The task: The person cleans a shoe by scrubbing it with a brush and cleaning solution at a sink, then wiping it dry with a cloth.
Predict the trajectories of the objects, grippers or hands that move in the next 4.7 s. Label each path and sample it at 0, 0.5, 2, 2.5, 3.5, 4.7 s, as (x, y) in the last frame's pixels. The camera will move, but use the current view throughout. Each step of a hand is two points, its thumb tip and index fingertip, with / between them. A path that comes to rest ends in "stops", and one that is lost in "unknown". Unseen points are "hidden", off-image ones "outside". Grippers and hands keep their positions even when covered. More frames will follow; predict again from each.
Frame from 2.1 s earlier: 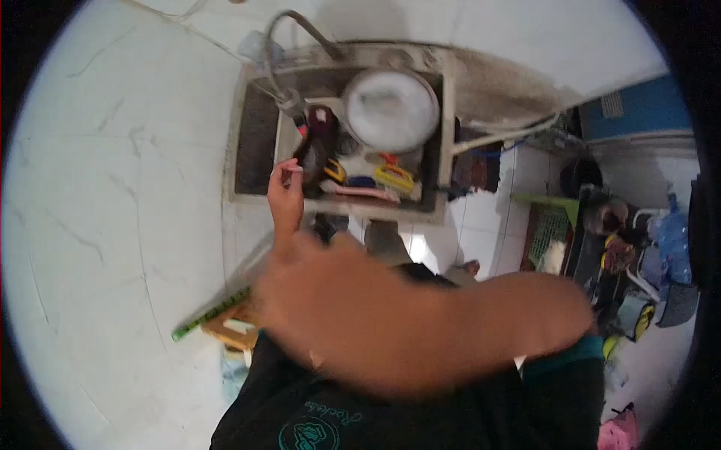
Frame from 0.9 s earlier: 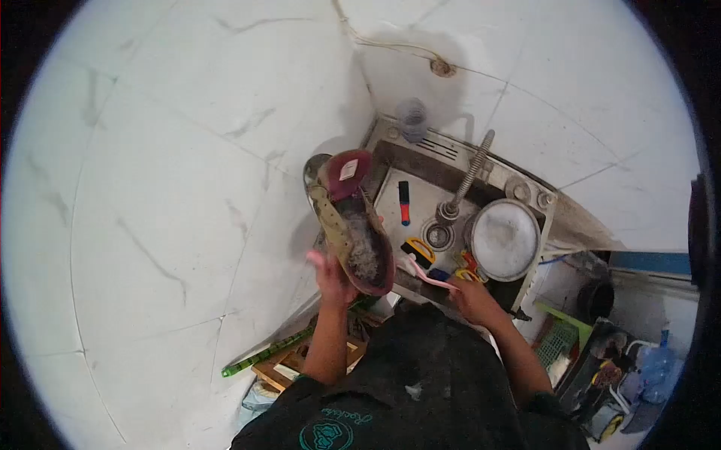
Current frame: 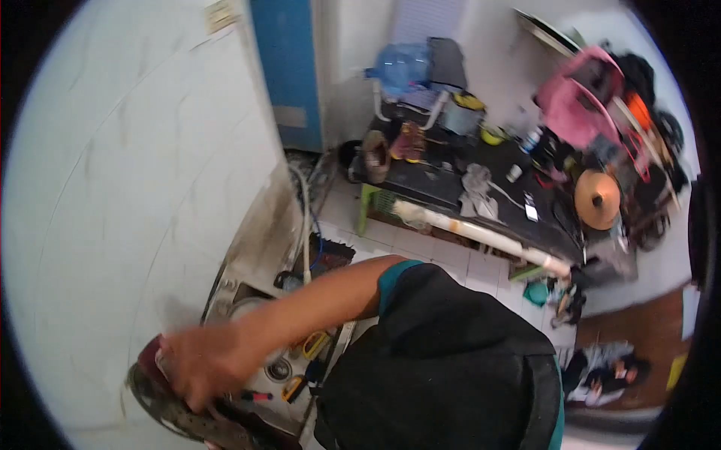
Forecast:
camouflage shoe with maroon lining: (194, 414) (214, 381) outside outside (239, 439) (237, 445)
pink long-handled brush: (236, 389) (213, 312) (298, 385) stops
yellow brush with red handle: hidden hidden hidden (276, 395) (244, 421) (208, 397)
left hand: (212, 409)/(218, 381) (218, 402)/(223, 378) outside outside outside/(233, 429) outside/(220, 430)
right hand: (232, 410)/(222, 404) (250, 383)/(248, 374) (304, 355)/(301, 350) (283, 397)/(274, 389) (244, 428)/(232, 423) (234, 414)/(224, 411)

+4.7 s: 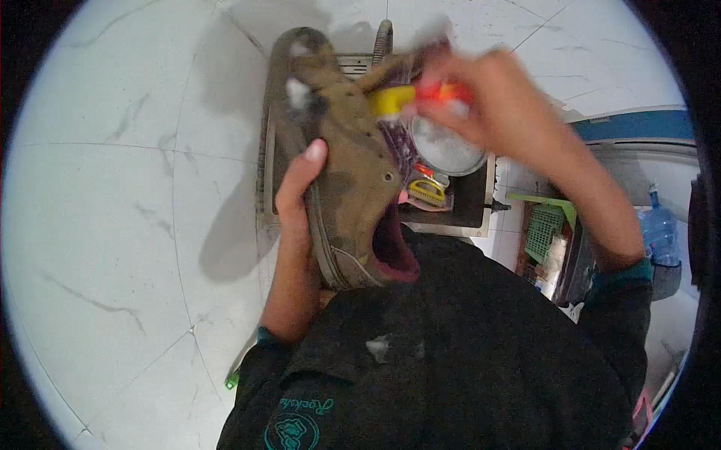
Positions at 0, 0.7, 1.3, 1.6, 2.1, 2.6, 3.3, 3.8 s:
camouflage shoe with maroon lining: (344, 163) (359, 158) (362, 158) (357, 159) (371, 163) (359, 175) (291, 173) (287, 133)
yellow brush with red handle: (419, 97) (432, 108) (445, 186) (444, 139) (424, 225) (430, 136) (461, 131) (461, 133)
left hand: (310, 143)/(358, 126) (325, 148)/(369, 134) (325, 144)/(364, 128) (320, 142)/(369, 121) (343, 143)/(386, 128) (319, 155)/(363, 136) (248, 163)/(295, 133) (298, 190)/(286, 157)
right hand: (427, 153)/(422, 133) (446, 120)/(450, 109) (456, 201)/(454, 182) (461, 162)/(468, 149) (439, 240)/(436, 212) (442, 192)/(450, 175) (462, 136)/(472, 132) (463, 144)/(475, 134)

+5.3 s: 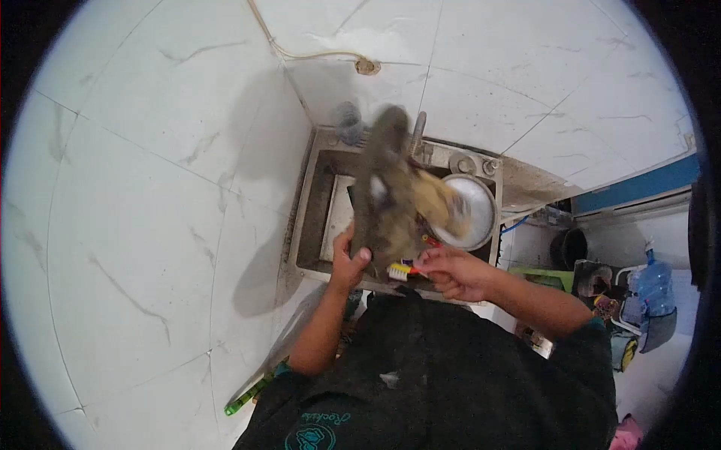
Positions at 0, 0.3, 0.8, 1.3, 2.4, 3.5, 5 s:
camouflage shoe with maroon lining: (390, 197) (397, 197) (403, 187) (372, 196) (388, 247) (364, 254) (537, 291)
yellow brush with red handle: (412, 271) (416, 272) (421, 261) (406, 272) (421, 201) (483, 202) (580, 267)
left hand: (368, 250)/(365, 212) (369, 242)/(370, 211) (379, 253)/(357, 195) (347, 256)/(339, 208) (372, 255)/(349, 166) (335, 223)/(363, 210) (531, 260)/(529, 239)
right hand: (414, 263)/(423, 254) (418, 273)/(420, 270) (413, 267)/(414, 257) (420, 264)/(419, 264) (417, 201)/(417, 200) (490, 213)/(498, 194) (582, 279)/(582, 267)

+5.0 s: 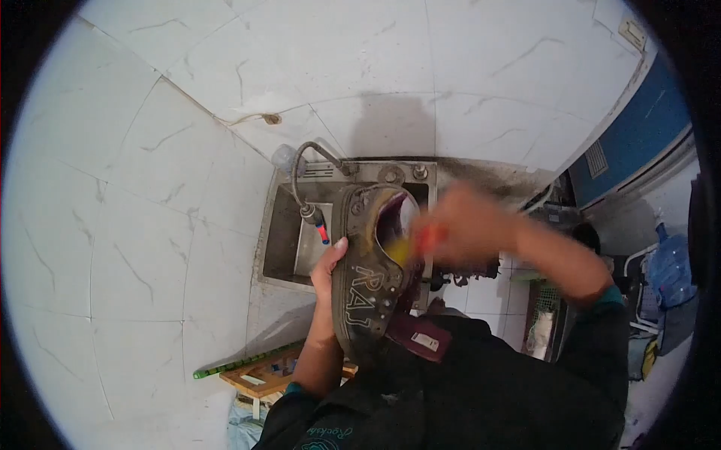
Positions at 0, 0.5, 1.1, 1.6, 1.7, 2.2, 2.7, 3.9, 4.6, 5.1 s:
camouflage shoe with maroon lining: (375, 276) (389, 276) (379, 278) (339, 265) (319, 257) (283, 246) (269, 241) (271, 251) (305, 269) (275, 245)
yellow brush with red handle: (413, 244) (444, 204) (431, 281) (378, 226) (348, 272) (325, 243) (305, 218) (323, 284) (322, 204) (320, 247)
left hand: (338, 241)/(360, 225) (347, 241)/(374, 225) (340, 237)/(369, 226) (301, 224)/(330, 212) (289, 213)/(321, 202) (259, 204)/(289, 195) (243, 207)/(269, 195) (229, 232)/(253, 204) (271, 231)/(306, 213) (239, 242)/(266, 220)
right hand: (420, 259)/(422, 245) (448, 307)/(444, 288) (445, 253)/(445, 237) (390, 228)/(385, 214) (370, 261)/(361, 252) (314, 261)/(299, 257) (304, 259)/(294, 253) (346, 274)/(335, 270) (343, 210)/(331, 206) (339, 230)/(325, 223)

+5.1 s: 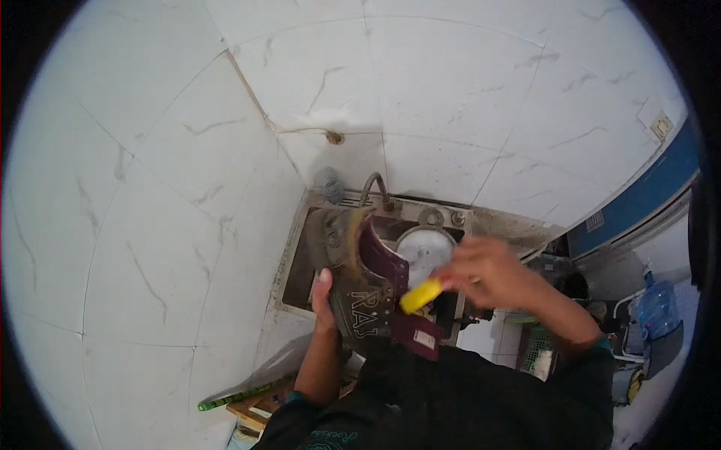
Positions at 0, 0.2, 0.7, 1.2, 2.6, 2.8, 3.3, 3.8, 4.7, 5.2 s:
camouflage shoe with maroon lining: (363, 281) (356, 279) (329, 298) (333, 268) (464, 297) (470, 299) (434, 306) (388, 276) (381, 290) (422, 298)
yellow brush with red handle: (434, 289) (407, 276) (451, 196) (396, 198) (484, 255) (487, 255) (420, 301) (412, 247) (371, 255) (421, 262)
left hand: (321, 273)/(350, 252) (314, 286)/(326, 251) (267, 340)/(281, 261) (311, 273)/(310, 264) (424, 248)/(433, 230) (434, 252)/(447, 236) (402, 259)/(423, 247) (348, 265)/(381, 241) (379, 269)/(380, 245) (417, 279)/(419, 260)
right hand: (455, 274)/(444, 266) (430, 276)/(418, 268) (400, 232)/(424, 217) (354, 240)/(372, 230) (491, 253)/(499, 255) (481, 272)/(488, 273) (453, 274)/(459, 275) (407, 256)/(416, 263) (393, 237)/(405, 246) (429, 247)/(450, 262)

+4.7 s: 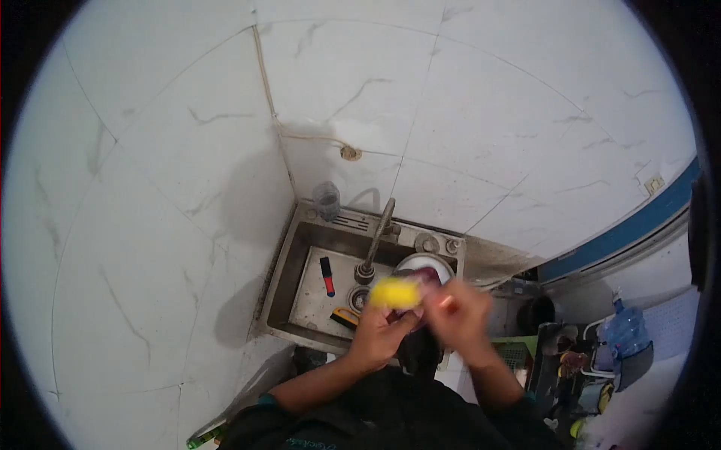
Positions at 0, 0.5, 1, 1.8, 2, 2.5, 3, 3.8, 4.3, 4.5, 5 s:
camouflage shoe with maroon lining: (419, 332) (459, 338) (495, 338) (493, 338) (485, 334) (457, 321) (454, 310) (348, 341) (360, 312) (369, 297) (384, 283)
yellow brush with red handle: (412, 296) (463, 305) (508, 293) (507, 294) (497, 271) (481, 275) (499, 246) (369, 373) (434, 282) (452, 280) (373, 337)
left hand: (418, 310)/(418, 285) (456, 320)/(456, 300) (491, 324)/(485, 302) (484, 320)/(477, 304) (473, 313)/(468, 298) (458, 304)/(456, 286) (453, 302)/(461, 283) (311, 374)/(334, 342) (294, 342)/(341, 308) (300, 318)/(352, 291) (302, 292)/(376, 273)
right hand: (438, 279)/(450, 289) (471, 290)/(488, 304) (514, 280)/(524, 294) (514, 277)/(520, 291) (505, 256)/(512, 268) (481, 267)/(494, 278) (485, 270)/(488, 264) (388, 391)/(376, 362) (442, 288)/(444, 282) (448, 290)/(454, 279) (391, 344)/(394, 336)

